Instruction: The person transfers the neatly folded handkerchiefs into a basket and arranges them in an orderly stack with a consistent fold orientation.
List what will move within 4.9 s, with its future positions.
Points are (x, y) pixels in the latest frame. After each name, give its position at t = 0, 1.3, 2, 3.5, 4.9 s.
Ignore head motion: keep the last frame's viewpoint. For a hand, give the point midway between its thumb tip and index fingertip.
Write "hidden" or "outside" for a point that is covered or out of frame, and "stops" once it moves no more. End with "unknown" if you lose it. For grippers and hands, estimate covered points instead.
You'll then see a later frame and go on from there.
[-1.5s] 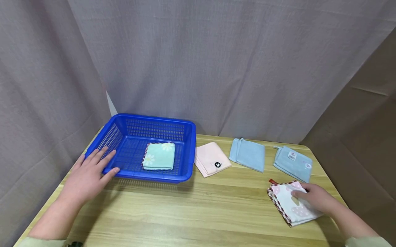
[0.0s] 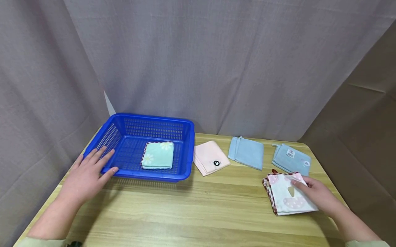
white patterned handkerchief with red striped trim: (290, 193) (273, 182) (265, 180) (253, 172) (239, 164)
right hand: (298, 179) (283, 170) (277, 168) (264, 160) (251, 153)

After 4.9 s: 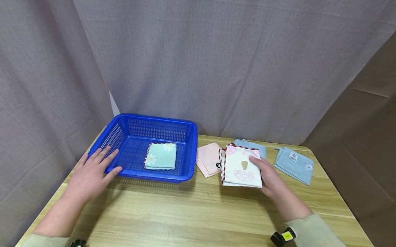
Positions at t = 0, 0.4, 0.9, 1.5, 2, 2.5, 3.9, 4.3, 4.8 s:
white patterned handkerchief with red striped trim: (241, 166) (238, 164) (231, 163) (222, 163) (217, 163) (214, 160) (195, 146) (188, 146) (179, 145)
right hand: (253, 156) (250, 154) (244, 152) (235, 152) (229, 153) (228, 151) (211, 139) (203, 139) (193, 138)

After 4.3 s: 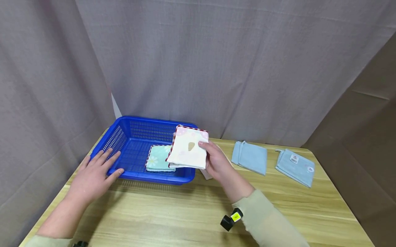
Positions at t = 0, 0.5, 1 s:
white patterned handkerchief with red striped trim: (189, 148) (180, 147) (171, 147)
right hand: (204, 140) (194, 140) (186, 140)

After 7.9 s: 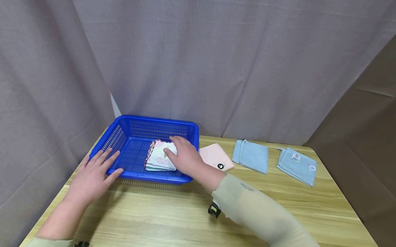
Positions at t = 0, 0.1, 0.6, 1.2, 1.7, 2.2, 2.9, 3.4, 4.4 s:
right hand: (174, 143) (175, 144) (182, 151) (198, 164) (215, 174) (222, 179) (227, 176) (228, 171) (228, 160)

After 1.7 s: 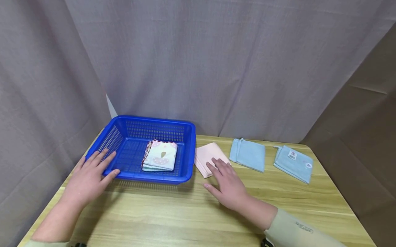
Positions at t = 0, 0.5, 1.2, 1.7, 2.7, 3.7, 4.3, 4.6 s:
right hand: (212, 173) (219, 178) (224, 175) (225, 170) (226, 159) (223, 151) stops

